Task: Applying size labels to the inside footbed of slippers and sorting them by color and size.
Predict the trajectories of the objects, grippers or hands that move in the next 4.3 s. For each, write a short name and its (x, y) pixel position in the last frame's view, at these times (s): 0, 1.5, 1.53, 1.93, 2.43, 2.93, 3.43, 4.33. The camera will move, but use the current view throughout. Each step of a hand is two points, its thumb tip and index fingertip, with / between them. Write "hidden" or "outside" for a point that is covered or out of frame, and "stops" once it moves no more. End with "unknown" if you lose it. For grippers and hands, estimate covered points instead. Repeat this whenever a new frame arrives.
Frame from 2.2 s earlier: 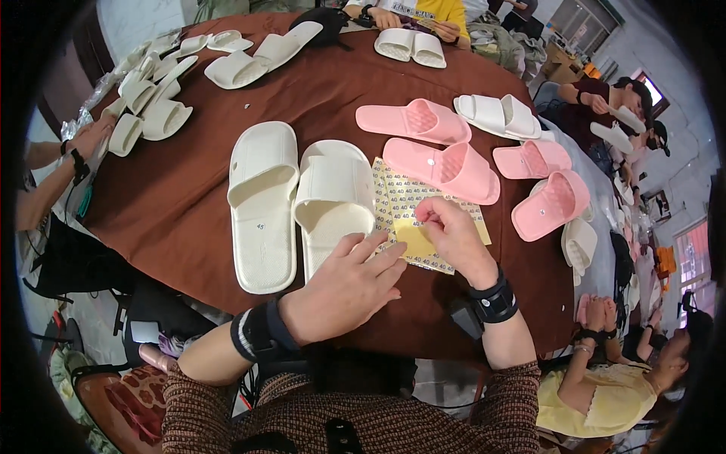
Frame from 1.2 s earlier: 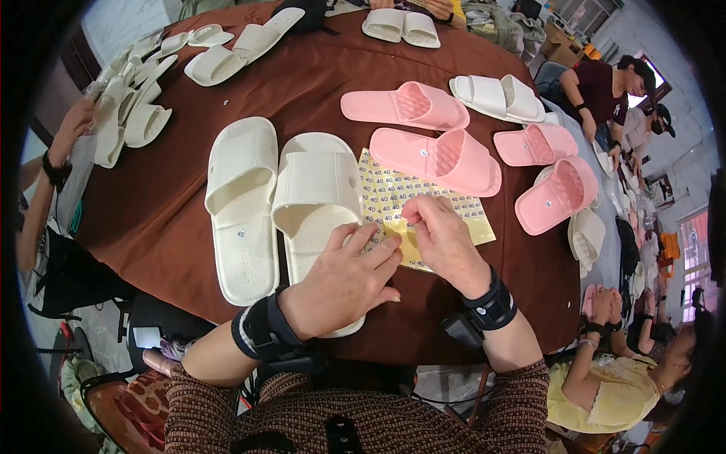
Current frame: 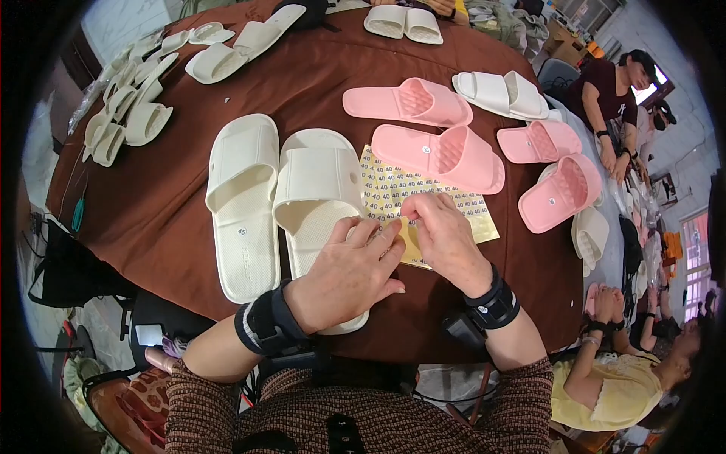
small round size 40 sticker: hidden (410, 210) (409, 210) (425, 209) (359, 261) (339, 265) (340, 270) hidden
left hand: (396, 287)/(400, 245) (395, 288)/(401, 246) (395, 287)/(401, 246) (394, 286)/(400, 249) (314, 315)/(315, 297) (310, 305)/(308, 290) (305, 304)/(304, 290) (296, 299)/(298, 286)
right hand: (423, 223)/(408, 210) (417, 212)/(411, 201) (419, 212)/(413, 200) (428, 212)/(423, 199) (361, 256)/(359, 249) (348, 263)/(335, 256) (346, 259)/(342, 250) (332, 258)/(323, 247)

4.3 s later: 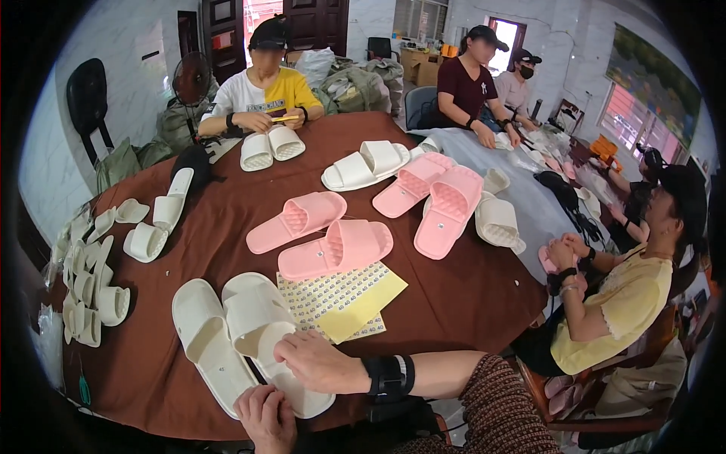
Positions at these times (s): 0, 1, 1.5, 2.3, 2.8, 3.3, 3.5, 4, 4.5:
large white slipper: (212, 344) (212, 344) (212, 344) (213, 346) (208, 341) (188, 320) (182, 316) (196, 313) (215, 289)
large white slipper: (270, 334) (270, 334) (272, 347) (281, 335) (304, 268) (298, 319) (281, 326) (271, 330) (295, 311)
small round size 40 sticker: hidden hidden (294, 368) (296, 384) (267, 303) (239, 332) (221, 331) hidden hidden
left hand: (283, 402)/(279, 392) (287, 400)/(280, 393) (287, 403)/(282, 393) (191, 348)/(180, 310) (181, 335)/(166, 290) (173, 334)/(137, 295) (181, 336)/(145, 296) (199, 343)/(165, 304) (229, 332)/(200, 300)
right hand: (294, 363)/(283, 358) (289, 363)/(285, 353) (266, 315)/(262, 301) (270, 306)/(276, 285) (351, 242)/(359, 254) (329, 308)/(325, 313) (316, 324)/(306, 323) (296, 346)/(280, 333) (323, 335)/(305, 318)

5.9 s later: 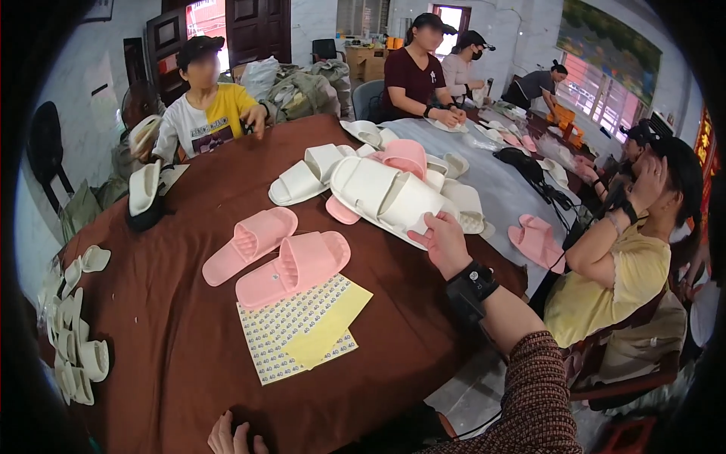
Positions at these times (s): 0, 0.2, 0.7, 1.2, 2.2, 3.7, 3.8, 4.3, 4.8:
large white slipper: (411, 205) (415, 200) (427, 212) stops
cream slipper with quilted footbed: hidden hidden hidden hidden hidden (97, 359) (96, 360) (109, 359) (178, 361)
left hand: (254, 437)/(243, 424) (255, 437)/(243, 424) (255, 436)/(245, 423) outside outside/(140, 442) (101, 356)/(96, 358) (102, 360)/(97, 362) (125, 313)/(120, 314) (160, 359)/(152, 358)
right hand: (425, 211)/(424, 208) (431, 207)/(431, 205) (449, 224)/(452, 216) (412, 262)/(403, 250) (290, 374)/(280, 372) (295, 320)/(285, 320) (287, 326)/(279, 328) (283, 311)/(275, 311) (283, 320)/(274, 321)

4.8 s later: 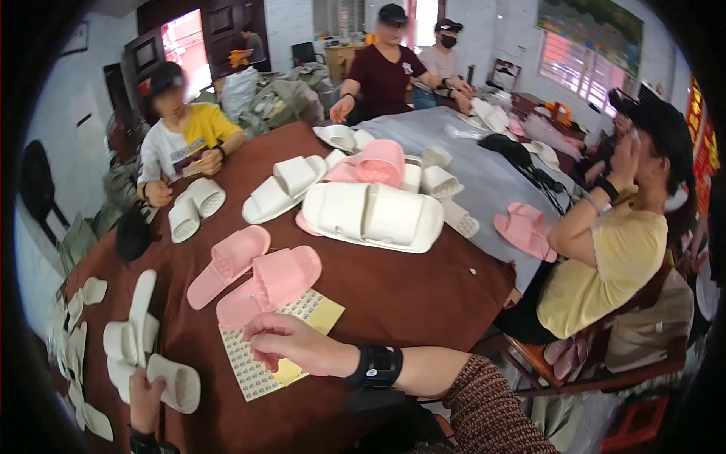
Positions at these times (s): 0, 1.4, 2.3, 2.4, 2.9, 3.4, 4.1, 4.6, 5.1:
cream slipper with quilted footbed: (121, 343) (141, 333) (112, 361) (116, 364) (163, 403) (150, 368) stops
cream slipper with quilted footbed: (123, 377) (157, 384) (153, 394) (158, 401) (217, 439) (198, 390) stops
cream slipper with ribbed sole: (143, 309) (158, 304) stops
cream slipper with quilted footbed: (171, 382) (191, 333) stops
left hand: (160, 381)/(152, 381) (141, 348)/(133, 336) (113, 393)/(113, 393) (119, 401)/(118, 397) (185, 443)/(171, 420) (180, 397)/(161, 365) (147, 421)/(147, 405) unknown
right hand: (252, 342)/(245, 343) (263, 332)/(254, 333) (257, 337)/(250, 339) (257, 338)/(250, 339) (255, 341)/(249, 344) (259, 350)/(252, 351) (274, 342)/(264, 342) (265, 347)/(257, 347) (256, 351)/(249, 352)

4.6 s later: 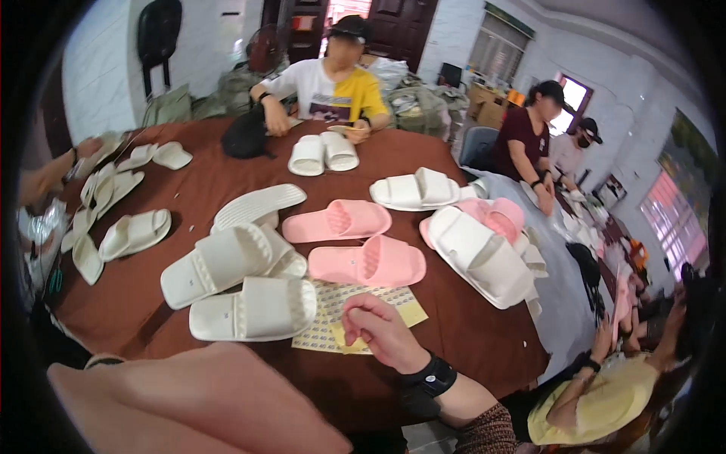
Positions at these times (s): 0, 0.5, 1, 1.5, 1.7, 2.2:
cream slipper with quilted footbed: (218, 263) (218, 263) (222, 256) (221, 269) (227, 267) (213, 278)
cream slipper with quilted footbed: (254, 311) (254, 311) (254, 311) (254, 311) (270, 312) (263, 318)
right hand: (353, 312)/(345, 307) (343, 310)/(333, 307) (389, 273)/(377, 257) (312, 315)/(306, 298) (317, 305)/(318, 290) (303, 300)/(308, 281)

